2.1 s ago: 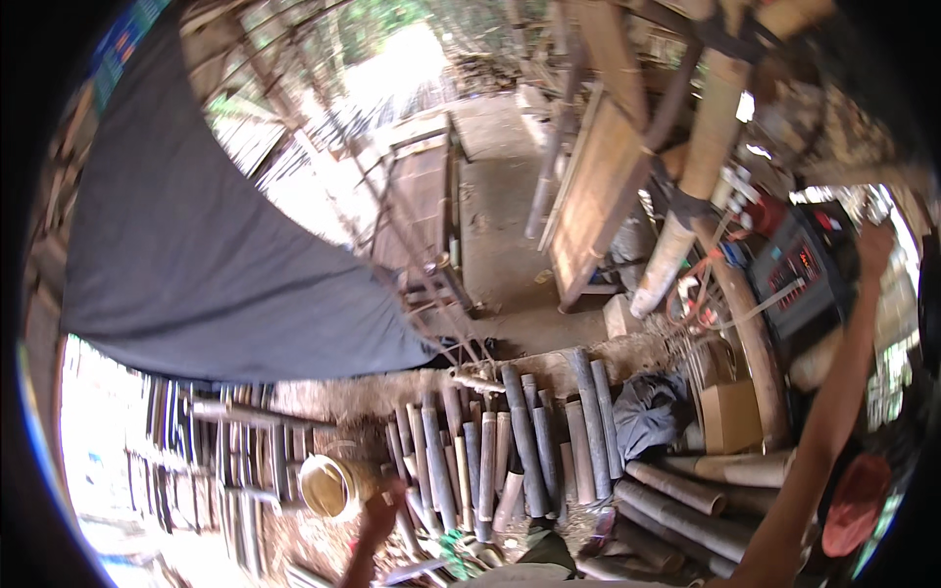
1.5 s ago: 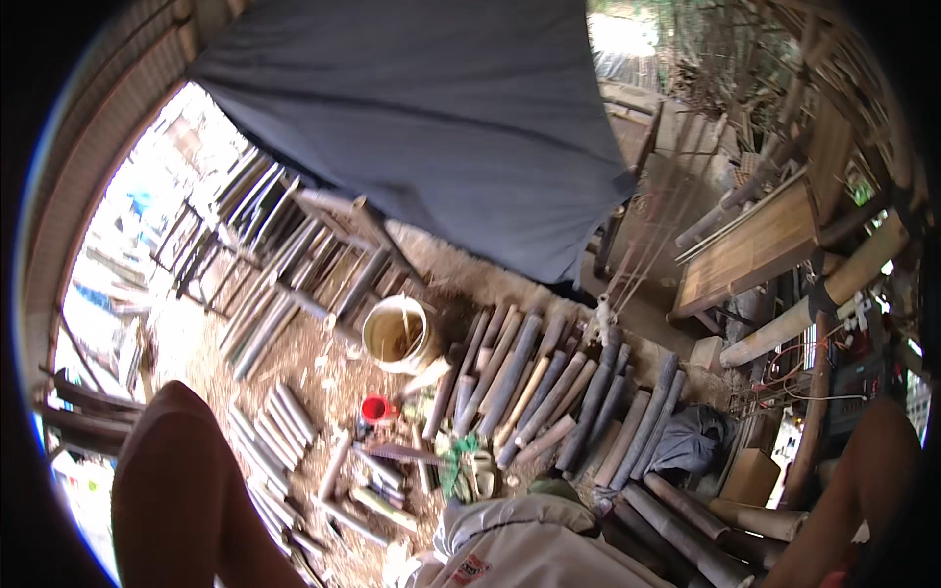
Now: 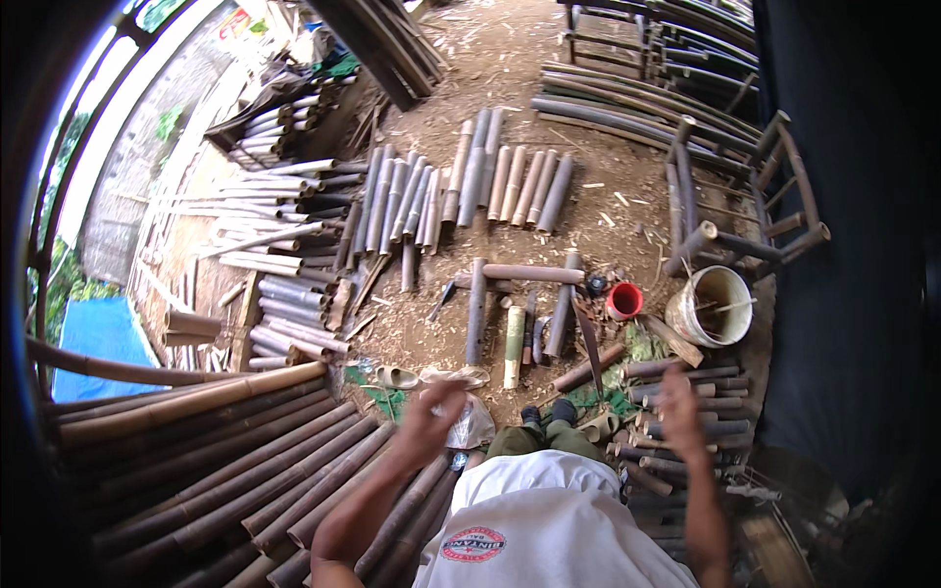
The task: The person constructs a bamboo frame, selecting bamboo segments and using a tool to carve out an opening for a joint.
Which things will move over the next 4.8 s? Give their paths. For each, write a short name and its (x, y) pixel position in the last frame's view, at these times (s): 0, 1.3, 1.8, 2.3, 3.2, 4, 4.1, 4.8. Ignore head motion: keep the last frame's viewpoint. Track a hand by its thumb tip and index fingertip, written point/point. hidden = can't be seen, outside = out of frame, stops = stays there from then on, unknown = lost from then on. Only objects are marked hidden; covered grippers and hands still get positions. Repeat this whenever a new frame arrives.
hand saw: (590, 344) (590, 344) (590, 344) (590, 344) hidden (552, 344) (558, 345) (587, 386)
right hand: (662, 395)/(666, 375) (428, 464)/(433, 473) (449, 448)/(447, 456) (432, 449)/(428, 470) (565, 299)/(587, 299) (542, 329)/(561, 341) (544, 348)/(564, 354) (559, 407)/(561, 409)

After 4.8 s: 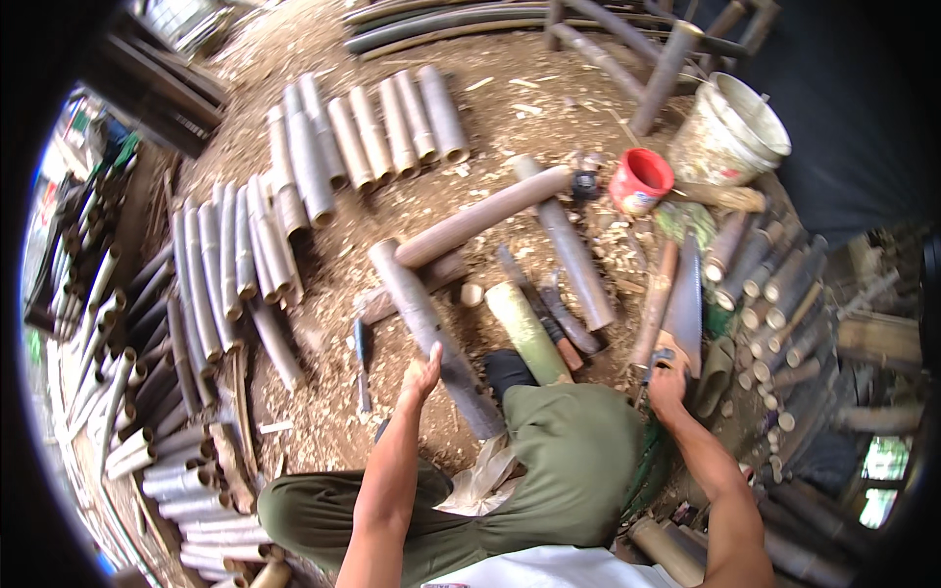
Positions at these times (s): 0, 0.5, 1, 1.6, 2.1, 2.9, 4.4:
machete with orange handle: (537, 309) (537, 309) (537, 309) (537, 309) (538, 304) (699, 234) (621, 311)
left hand: (437, 346)/(418, 363) (396, 332)/(379, 288) (397, 337)/(393, 306) (397, 344)/(376, 319) (451, 347)/(418, 347) (444, 347)/(414, 351) (436, 320)/(388, 320)
right hand: (655, 377)/(658, 376) (485, 385)/(495, 348) (447, 387)/(453, 347) (454, 395)/(462, 361) (567, 358)/(566, 342) (710, 248)/(713, 241) (600, 214)/(590, 171)

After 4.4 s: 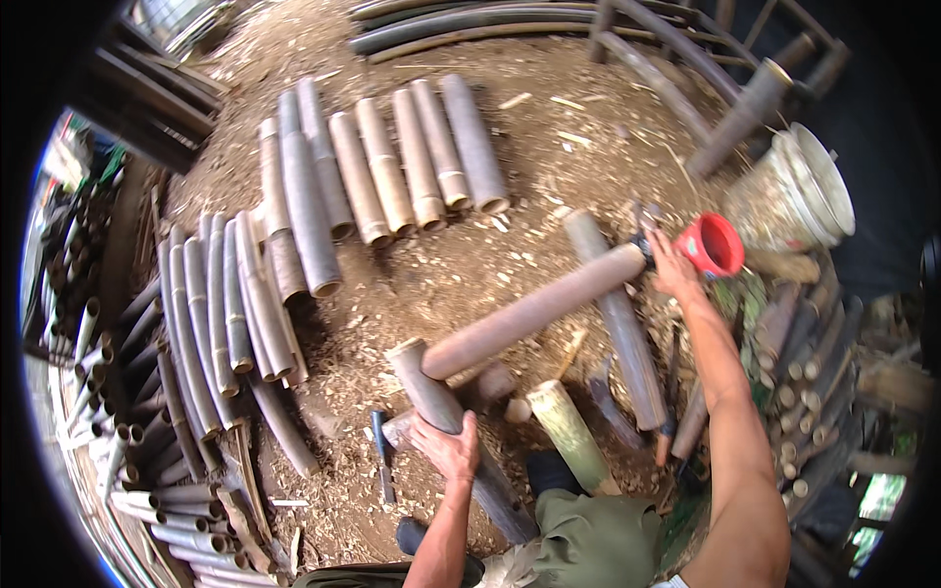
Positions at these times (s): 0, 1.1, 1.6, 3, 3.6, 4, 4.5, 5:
dark grey bamboo segment: (201, 323) (201, 323) (201, 323) (240, 388) (305, 343) (308, 340) (292, 366) (283, 358)
brownish bamboo segment: (184, 338) (184, 338) (184, 338) (184, 338) (190, 342) (212, 342) (218, 387) (257, 375)
left hand: (469, 414)/(413, 411) (376, 440)/(356, 436) unknown
right hand: (658, 280)/(652, 228) (658, 506)/(671, 478) (703, 480)/(706, 452) (396, 483)/(401, 434) (319, 430)/(328, 391) (326, 424)/(337, 391) (321, 461)/(332, 437) (296, 448)/(308, 416)

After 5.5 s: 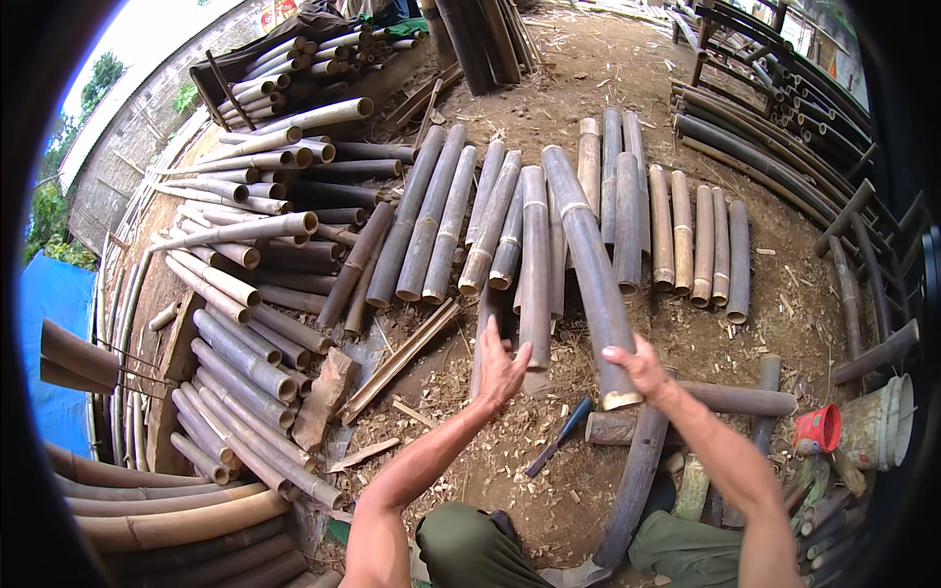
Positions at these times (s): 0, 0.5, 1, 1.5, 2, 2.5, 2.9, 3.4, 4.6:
machete with orange handle: hidden hidden hidden hidden (745, 536) (760, 519) (786, 459) (783, 417) (779, 419)
dark grey bamboo segment: (591, 272) (701, 484) (646, 530) (657, 497) (620, 445) (650, 396) (661, 371) (649, 479) (630, 471)
brownish bamboo segment: (535, 268) (541, 237) stops
left hand: (532, 348)/(496, 316) (650, 473)/(663, 390) (658, 480)/(649, 425) (639, 462)/(619, 420) (591, 441)/(555, 398) (617, 411)/(578, 374) (615, 407)/(582, 377) (679, 491)/(599, 435) (673, 500)/(593, 445)
right hand: (605, 355)/(605, 337) (846, 449)/(784, 454) outside outside (711, 534)/(734, 524) (757, 512)/(755, 516) (776, 473)/(772, 468) (768, 453)/(771, 430) (764, 460)/(766, 439)

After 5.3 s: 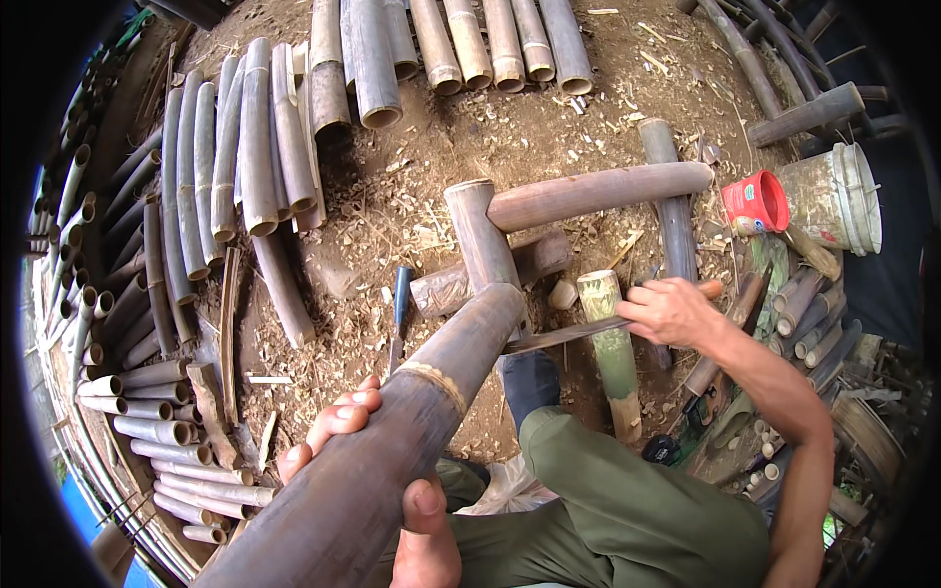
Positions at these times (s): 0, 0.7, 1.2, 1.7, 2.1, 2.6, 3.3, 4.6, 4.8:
machete with orange handle: (595, 326) (743, 277) (823, 258) (743, 301) (462, 182) (426, 281) (436, 282) stops
green bamboo mallet: (612, 353) (612, 353) (612, 353) (612, 353) (610, 342) (714, 299) (761, 216) (640, 153) (529, 242)
dark grey bamboo segment: (379, 441) (226, 240) (215, 267) (232, 308) stops
left hand: (426, 496)/(285, 429) (261, 247)/(244, 257) (215, 283)/(202, 274) (643, 342)/(618, 325) (448, 275)/(441, 250) (396, 296)/(355, 302) (400, 298)/(366, 303) (406, 298)/(370, 307) (405, 296)/(359, 315)
right hand: (633, 326)/(635, 312) (740, 343)/(750, 293) (816, 266)/(817, 259) (725, 315)/(756, 283) (599, 387)/(645, 342) (677, 374)/(700, 328) (728, 338)/(719, 250) (597, 247)/(646, 148) (585, 296)/(579, 204)

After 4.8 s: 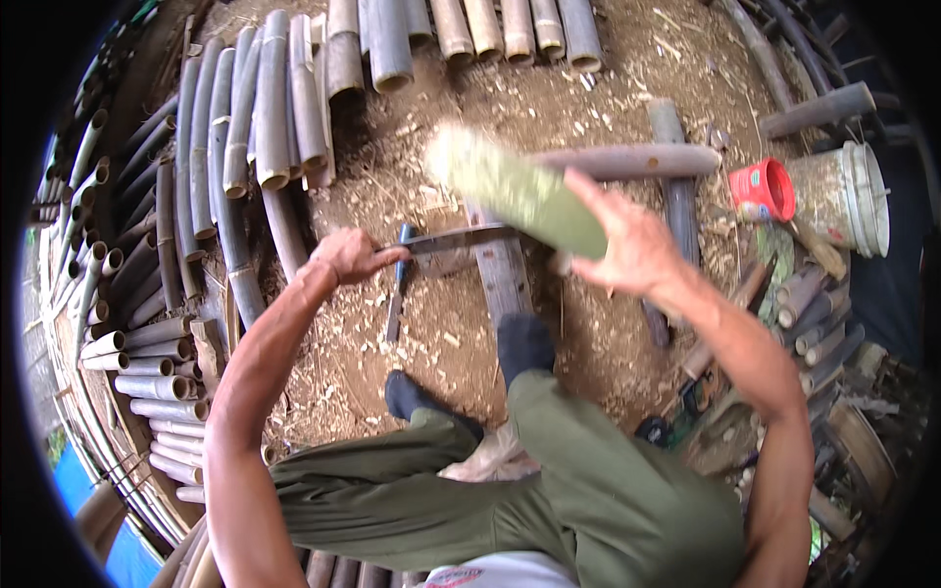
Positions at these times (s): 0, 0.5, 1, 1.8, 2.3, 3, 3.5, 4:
machete with orange handle: (434, 243) (436, 246) (430, 225) (436, 314) (439, 311) (438, 313) (439, 309) (439, 302)
green bamboo mallet: (529, 198) (534, 178) (683, 137) (654, 195) (625, 195) (581, 216) (523, 351) (559, 367)
left hand: (408, 250)/(362, 267) (411, 256)/(365, 271) (407, 234)/(354, 239) (398, 333)/(393, 323) (397, 332)/(394, 323) (394, 332)/(391, 322) (391, 327)/(390, 320) (386, 318)/(389, 313)
right hand: (582, 254)/(579, 164) (568, 269)/(576, 176) (654, 238)/(695, 148) (652, 284)/(681, 193) (640, 290)/(666, 194) (623, 308)/(639, 204) (596, 352)/(571, 294) (596, 322)/(568, 313)

